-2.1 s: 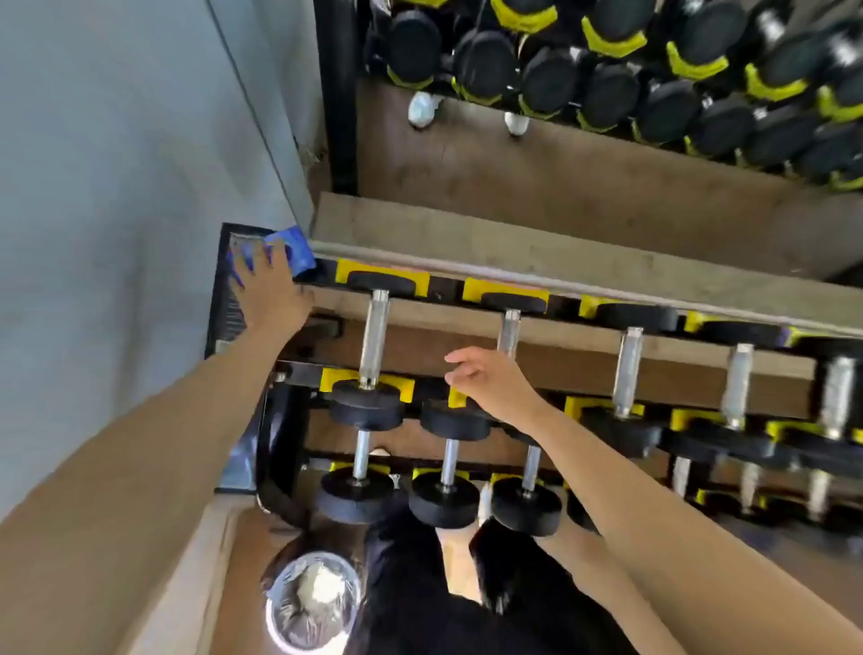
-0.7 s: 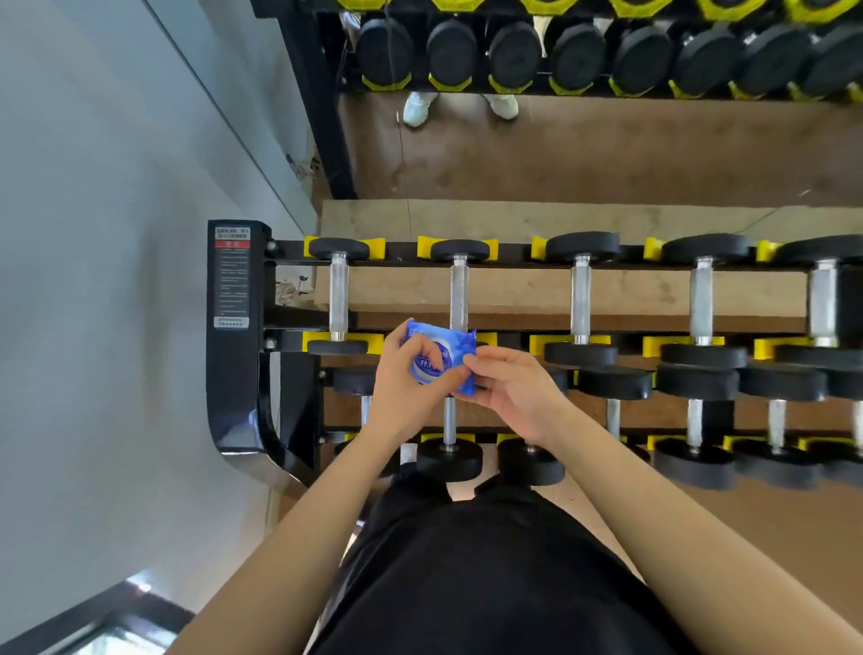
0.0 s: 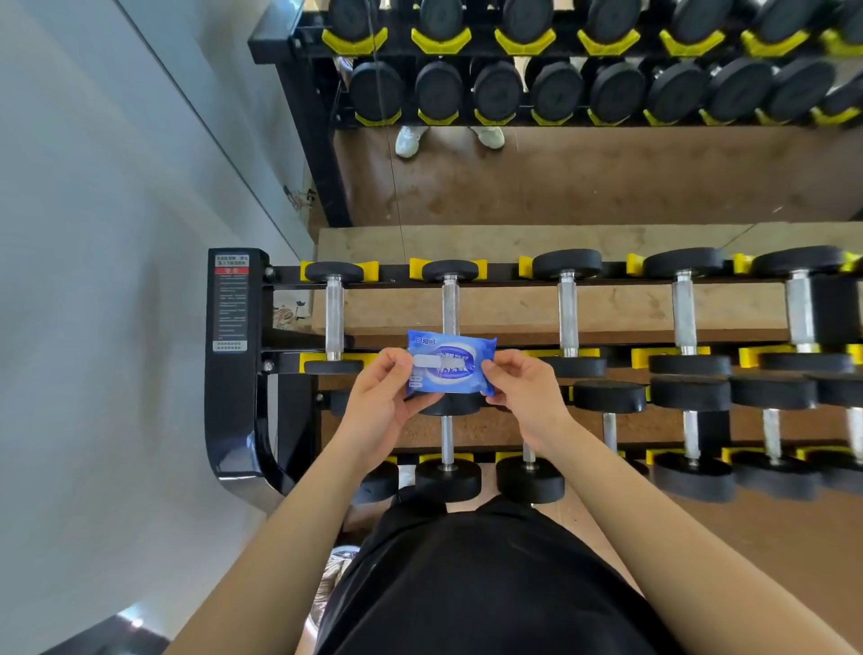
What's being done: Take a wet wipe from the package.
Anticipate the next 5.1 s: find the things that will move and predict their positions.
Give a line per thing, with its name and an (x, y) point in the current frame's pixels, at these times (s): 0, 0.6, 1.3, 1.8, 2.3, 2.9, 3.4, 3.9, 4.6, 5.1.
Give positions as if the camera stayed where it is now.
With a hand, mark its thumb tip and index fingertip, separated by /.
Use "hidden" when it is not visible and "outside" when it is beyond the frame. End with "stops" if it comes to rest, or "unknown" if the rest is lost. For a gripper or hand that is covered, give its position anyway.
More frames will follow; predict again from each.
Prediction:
blue wet wipe package: (450, 363) (444, 358) (441, 345) (441, 350) (422, 366) (421, 361) (437, 367) (436, 365) (425, 365) (420, 355)
white wet wipe: hidden hidden hidden hidden (439, 353) (459, 340) (470, 336) (474, 334) (460, 358) (470, 332)
left hand: (413, 359)/(417, 370) (415, 351)/(418, 362) (407, 341)/(413, 349) (421, 324)/(422, 314) (423, 345)/(443, 330) (419, 343)/(434, 330) (462, 359)/(456, 319) (447, 357)/(440, 335) (439, 354)/(414, 359) (440, 346)/(439, 338)
right hand: (482, 363)/(483, 361) (449, 372)/(456, 356) (479, 328)/(475, 338) (450, 352)/(457, 350) (457, 340)/(451, 346) (487, 320)/(481, 324) (487, 310)/(481, 316) (501, 289)/(494, 294) (454, 347)/(463, 355) (489, 298)/(483, 302)

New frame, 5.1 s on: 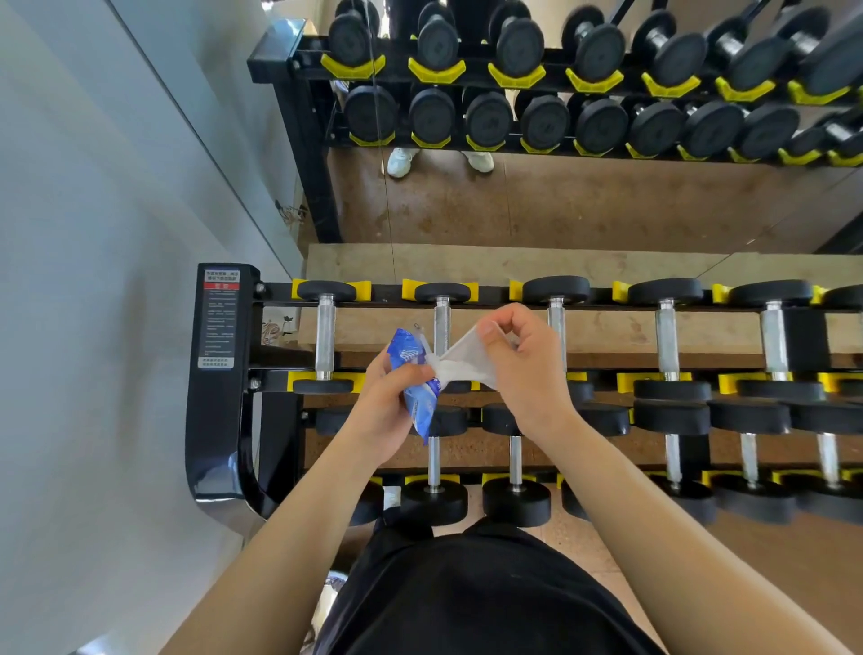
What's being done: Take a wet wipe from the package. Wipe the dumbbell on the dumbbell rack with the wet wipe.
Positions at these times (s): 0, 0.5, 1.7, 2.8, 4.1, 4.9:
blue wet wipe package: (415, 380) (392, 381) (366, 377) (228, 303) (247, 277) (247, 277)
white wet wipe: (467, 358) (516, 327) (416, 396) (320, 348) (348, 369) (352, 383)
left hand: (436, 371)/(435, 363) (404, 370)/(410, 348) (368, 367)/(360, 360) (213, 323)/(210, 314) (335, 375)/(341, 361) (330, 376)/(323, 375)
right hand: (486, 324)/(479, 329) (551, 283)/(533, 291) (382, 421)/(384, 385) (305, 343)/(309, 339) (331, 336)/(337, 350) (369, 374)/(376, 373)

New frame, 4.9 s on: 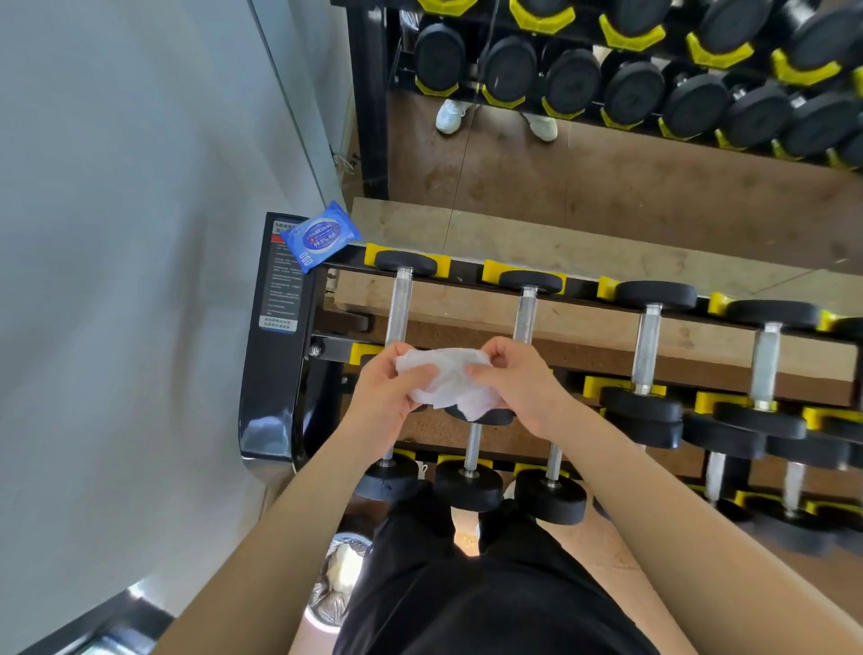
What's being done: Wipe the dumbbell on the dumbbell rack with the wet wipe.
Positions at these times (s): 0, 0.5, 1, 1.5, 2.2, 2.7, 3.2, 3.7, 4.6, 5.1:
white wet wipe: (450, 378) (427, 365) (404, 334) (383, 308) (407, 333) (406, 329) (399, 278) (400, 285) (403, 326) (387, 353)
left hand: (432, 369)/(421, 366) (389, 382)/(403, 374) (400, 356)/(374, 362) (401, 361)/(376, 373) (399, 360)/(377, 357) (400, 344)/(405, 325) (382, 267)/(374, 276) (371, 281)/(373, 280) (356, 325)/(364, 325) (337, 342)/(345, 345)
right hand: (466, 370)/(475, 370) (425, 354)/(420, 348) (406, 341)/(401, 334) (394, 314)/(381, 316) (409, 336)/(404, 345) (419, 331)/(416, 327) (416, 279)/(417, 280) (423, 291)/(421, 279) (432, 331)/(434, 330) (432, 357)/(427, 353)

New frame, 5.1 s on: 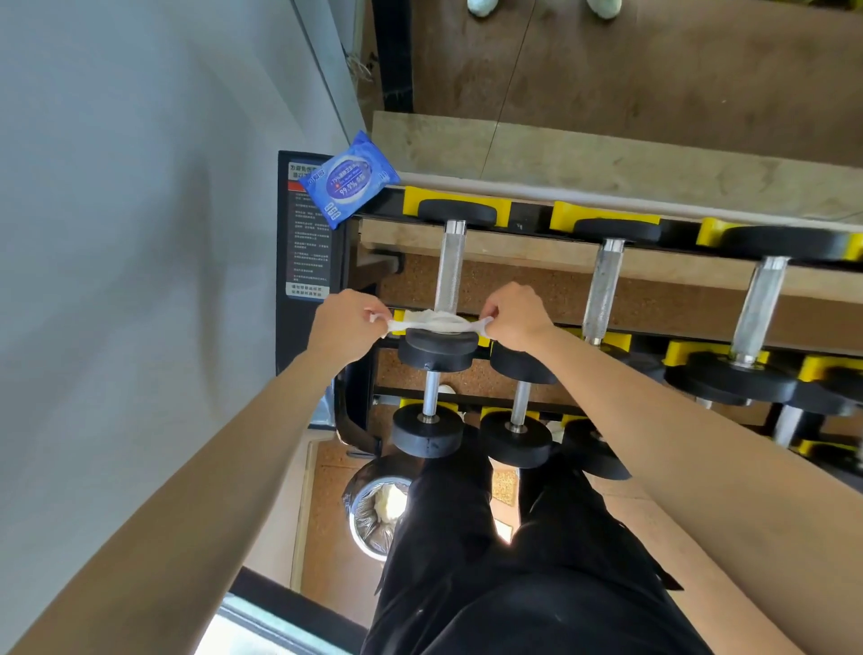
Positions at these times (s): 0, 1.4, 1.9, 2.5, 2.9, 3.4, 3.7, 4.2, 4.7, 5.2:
white wet wipe: (436, 323) (460, 242) (444, 282) (441, 321) (445, 299) (499, 296) (477, 287) (426, 308) (425, 318) (440, 313)
left hand: (377, 313)/(386, 315) (420, 240)/(427, 238) (384, 284)/(384, 283) (380, 329)/(378, 326) (403, 308)/(398, 310) (407, 282)/(426, 281) (423, 285)/(433, 250) (413, 310)/(414, 306) (421, 323)/(418, 320) (458, 324)/(435, 326)
right hand: (488, 326)/(481, 321) (515, 235)/(511, 244) (483, 291)/(486, 292) (493, 323)/(493, 326) (478, 311)/(479, 304) (511, 301)/(510, 281) (484, 290)/(479, 276) (461, 311)/(456, 308) (464, 324)/(460, 325) (463, 328)/(462, 327)

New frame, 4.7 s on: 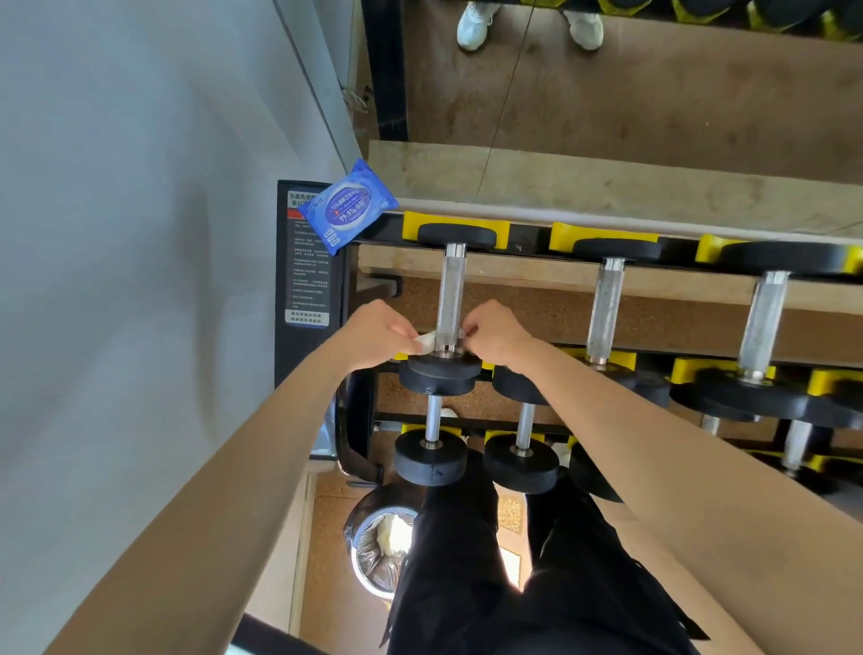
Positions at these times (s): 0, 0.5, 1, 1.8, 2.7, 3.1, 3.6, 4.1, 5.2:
white wet wipe: (427, 342) (442, 337) (458, 331) (458, 287) (459, 280) (458, 308) (435, 341) (609, 360) (600, 342)
left hand: (423, 346)/(421, 344) (461, 347)/(437, 350) (426, 321)/(427, 329) (426, 277)/(430, 279) (428, 276)/(431, 269) (418, 307)/(416, 306) (397, 344)/(394, 355) (585, 357)/(585, 362) (619, 378)/(600, 367)
right hand: (467, 346)/(463, 348) (466, 351)/(465, 350) (480, 343)/(485, 345) (486, 284)/(484, 280) (484, 285)/(487, 275) (487, 315)/(484, 307) (476, 346)/(463, 354) (610, 367)/(599, 349) (617, 354)/(606, 358)

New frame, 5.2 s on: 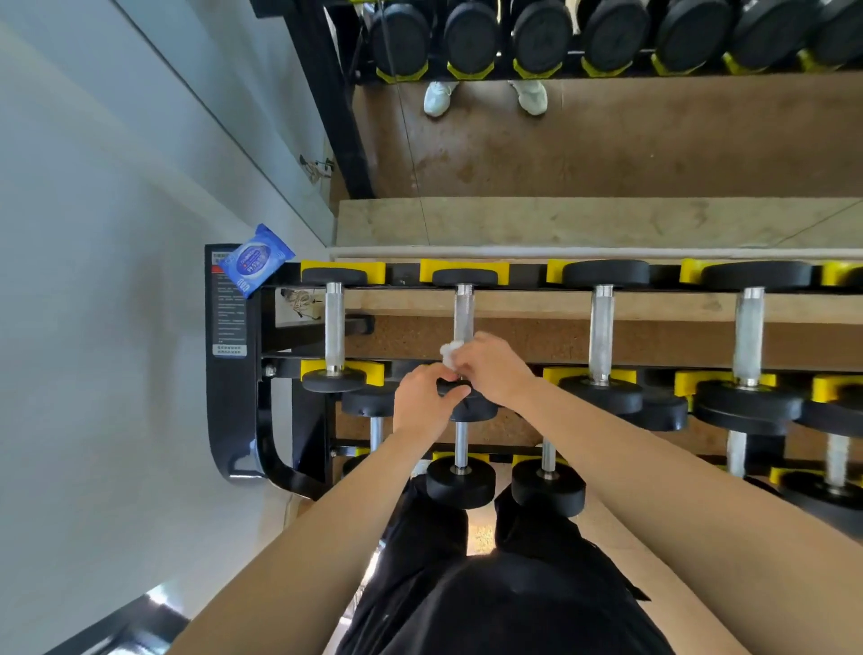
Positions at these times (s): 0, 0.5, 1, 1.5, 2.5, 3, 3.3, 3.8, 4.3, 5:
white wet wipe: (452, 354) (470, 331) (465, 361) (468, 370) (464, 343) (475, 297) (469, 299) (470, 317) (456, 355) (450, 371)
left hand: (467, 384)/(456, 376) (462, 382)/(453, 374) (454, 359)/(456, 349) (454, 364)/(445, 365) (439, 328)/(432, 331) (448, 287)/(446, 298) (442, 287)/(448, 296) (441, 311)/(442, 318) (431, 346)/(426, 349) (421, 360)/(417, 361)
right hand: (464, 363)/(461, 368) (477, 346)/(475, 359) (467, 375)/(466, 360) (494, 370)/(487, 368) (494, 332)/(489, 336) (498, 302)/(496, 298) (489, 303)/(485, 298) (497, 320)/(497, 316) (481, 366)/(485, 361) (483, 371)/(480, 371)

